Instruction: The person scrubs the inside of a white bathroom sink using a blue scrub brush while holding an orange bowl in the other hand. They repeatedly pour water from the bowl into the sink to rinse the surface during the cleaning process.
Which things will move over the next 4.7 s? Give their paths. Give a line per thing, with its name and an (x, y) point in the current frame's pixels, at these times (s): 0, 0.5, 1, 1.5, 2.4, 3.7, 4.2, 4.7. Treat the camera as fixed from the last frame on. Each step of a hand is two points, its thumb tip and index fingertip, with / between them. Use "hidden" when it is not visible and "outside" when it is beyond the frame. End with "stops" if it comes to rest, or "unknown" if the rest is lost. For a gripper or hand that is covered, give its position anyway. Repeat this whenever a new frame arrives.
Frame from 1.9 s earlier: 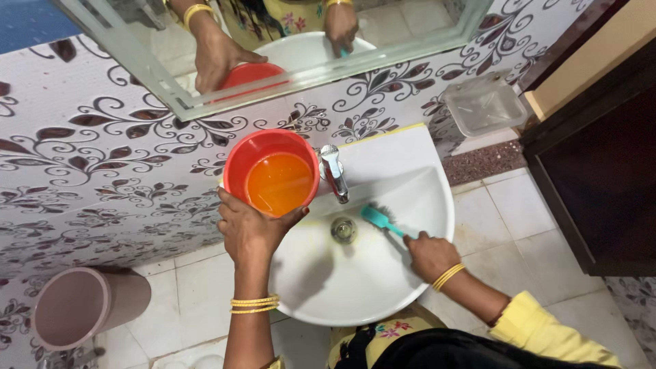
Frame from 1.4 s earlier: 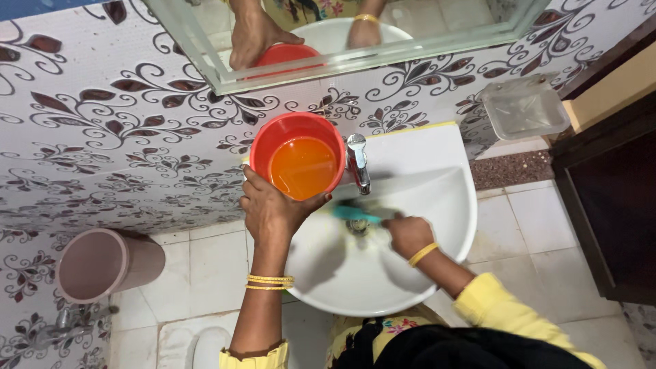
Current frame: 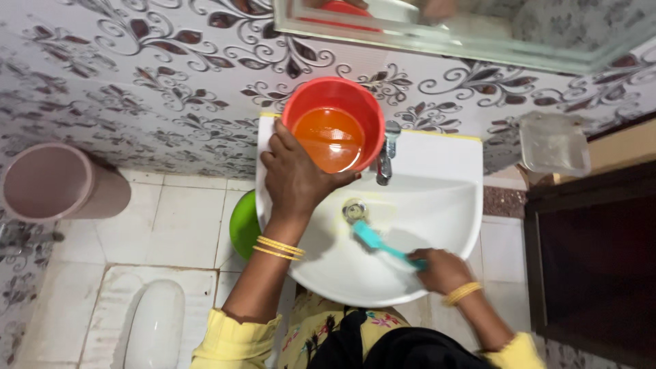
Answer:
turquoise scrub brush: (383, 246) (369, 246) (369, 249) (360, 254) (403, 237) (367, 237) (370, 226) (359, 248)
right hand: (418, 277)/(410, 259) (392, 277)/(386, 263) (392, 280)/(389, 266) (392, 289)/(387, 272) (437, 272)/(425, 246) (415, 257)/(390, 245) (404, 258)/(389, 239) (408, 270)/(386, 255)

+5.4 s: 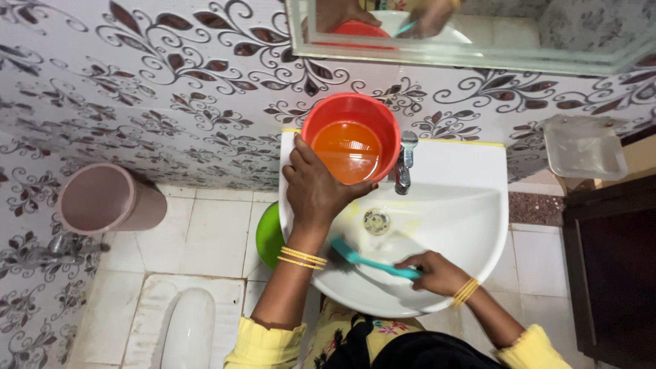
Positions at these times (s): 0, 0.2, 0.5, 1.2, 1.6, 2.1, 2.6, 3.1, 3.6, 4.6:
turquoise scrub brush: (364, 261) (355, 226) (417, 263) (392, 223) (399, 217) (358, 228) (358, 237) (358, 239) (392, 276) (357, 248)
right hand: (415, 288)/(395, 266) (391, 259)/(376, 239) (474, 286)/(447, 270) (419, 259)/(409, 238) (432, 249)/(419, 232) (398, 249)/(379, 236) (397, 255)/(378, 243) (399, 267)/(381, 250) (432, 308)/(419, 287) (382, 280)/(383, 267)

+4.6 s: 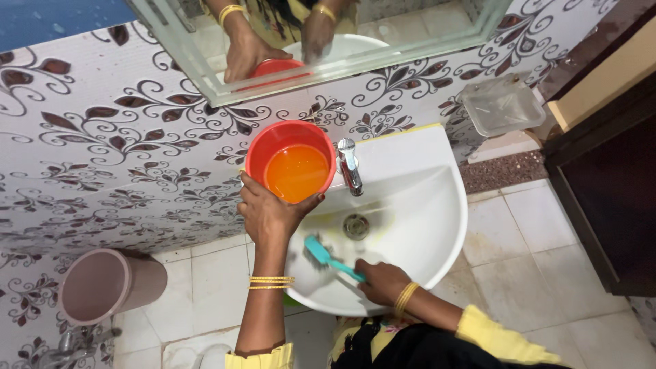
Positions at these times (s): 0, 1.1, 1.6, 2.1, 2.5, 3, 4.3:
turquoise scrub brush: (332, 262) (369, 253) (394, 240) (396, 230) (328, 228) (324, 232) (382, 216)
right hand: (362, 286)/(362, 273) (398, 273)/(391, 255) (426, 263)/(415, 251) (434, 251)/(419, 239) (373, 238)/(358, 235) (366, 240)/(351, 234) (419, 223)/(401, 220)

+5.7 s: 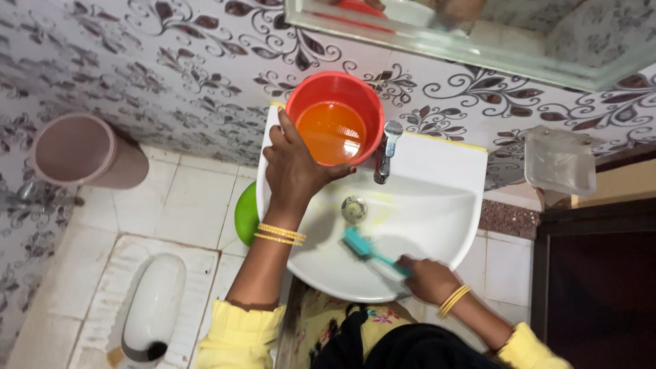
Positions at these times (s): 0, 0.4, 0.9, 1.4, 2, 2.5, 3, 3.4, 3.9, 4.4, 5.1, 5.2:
turquoise scrub brush: (372, 254) (414, 239) (366, 250) (340, 242) (349, 211) (382, 230) (403, 229) (379, 252) (410, 246) (424, 255) (324, 244) (344, 235)
right hand: (408, 282)/(399, 264) (427, 277)/(424, 258) (388, 284)/(385, 268) (368, 281)/(365, 268) (371, 253)/(366, 233) (407, 266)/(399, 247) (425, 267)/(419, 245) (405, 280)/(402, 267) (428, 282)/(430, 270) (450, 295)/(443, 280) (356, 278)/(355, 261) (364, 268)/(365, 254)

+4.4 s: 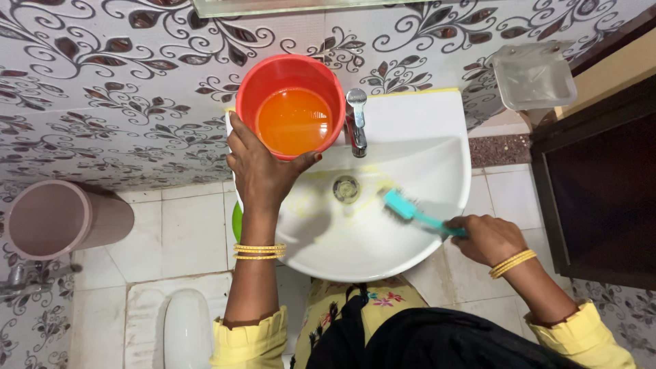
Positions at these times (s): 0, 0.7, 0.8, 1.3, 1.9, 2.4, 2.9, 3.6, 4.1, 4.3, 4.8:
turquoise scrub brush: (418, 216) (318, 234) (337, 220) (328, 193) (376, 190) (389, 197) (385, 194) (351, 230) (339, 228) (390, 199) (389, 201)
right hand: (454, 248)/(443, 235) (359, 259)/(354, 242) (365, 246)/(363, 232) (356, 223)/(353, 207) (403, 218)/(398, 202) (412, 226)/(407, 212) (410, 227)/(408, 211) (385, 260)/(379, 242) (375, 259)/(369, 242) (418, 230)/(412, 214) (421, 231)/(414, 216)

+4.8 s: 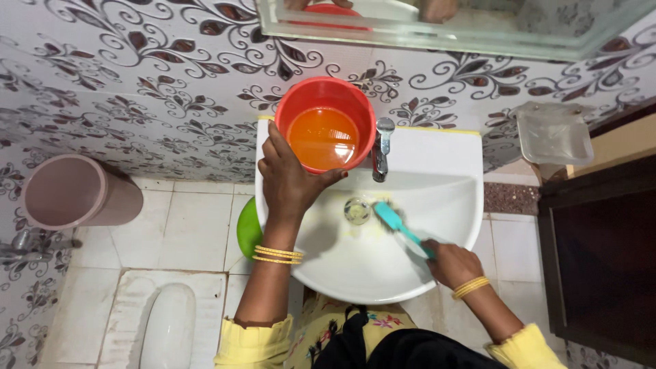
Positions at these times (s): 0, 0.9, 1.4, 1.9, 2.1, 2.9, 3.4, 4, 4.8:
turquoise scrub brush: (402, 228) (360, 210) (358, 230) (361, 222) (399, 233) (370, 232) (364, 230) (389, 222) (367, 233)
right hand: (430, 262)/(424, 246) (384, 241)/(381, 224) (392, 260)/(387, 244) (387, 256)/(381, 239) (421, 268)/(417, 252) (399, 259)/(393, 243) (392, 262)/(386, 245) (407, 256)/(404, 240) (396, 266)/(390, 247)

